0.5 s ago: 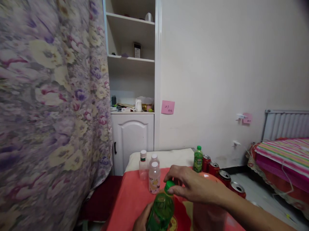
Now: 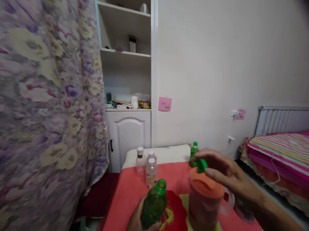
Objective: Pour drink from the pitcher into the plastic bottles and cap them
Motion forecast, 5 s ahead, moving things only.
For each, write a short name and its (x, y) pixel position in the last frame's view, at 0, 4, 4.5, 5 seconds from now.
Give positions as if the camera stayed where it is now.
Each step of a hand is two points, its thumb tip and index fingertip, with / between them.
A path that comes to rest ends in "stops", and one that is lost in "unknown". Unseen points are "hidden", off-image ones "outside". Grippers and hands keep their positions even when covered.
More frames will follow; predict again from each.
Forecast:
green plastic bottle: (154, 205) hidden hidden (165, 208)
pitcher with orange lid: (206, 200) (205, 194) (200, 194) (200, 192)
right hand: (204, 168)/(195, 158) (221, 171)/(227, 187) (208, 163)/(219, 179) (201, 160)/(207, 173)

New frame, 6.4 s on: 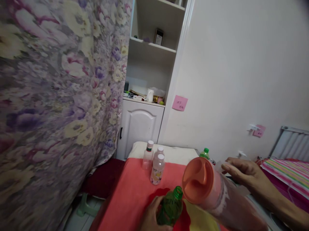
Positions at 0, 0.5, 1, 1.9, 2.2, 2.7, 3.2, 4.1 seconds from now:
pitcher with orange lid: (222, 199) (222, 198) (222, 198) (225, 197) (225, 196) (227, 197) stops
right hand: (222, 165)/(226, 178) (221, 165)/(228, 178) (221, 164)/(227, 176) (223, 163)/(228, 173) (223, 162)/(228, 172) (224, 161)/(230, 172) (225, 161)/(232, 172) (224, 160)/(233, 171)

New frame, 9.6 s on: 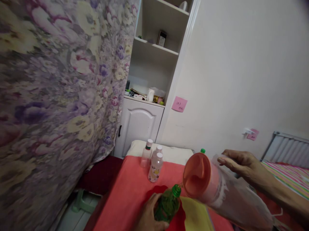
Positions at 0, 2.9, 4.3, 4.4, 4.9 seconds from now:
green plastic bottle: (168, 205) (159, 193) (161, 197) (162, 198) (163, 200)
green bottle cap: hidden outside (196, 217) (193, 216) (184, 177)
pitcher with orange lid: (222, 192) (210, 202) stops
left hand: (164, 227)/(166, 197) (162, 201)/(157, 186) (164, 209)/(161, 189) (164, 210)/(162, 190) (164, 214)/(163, 190)

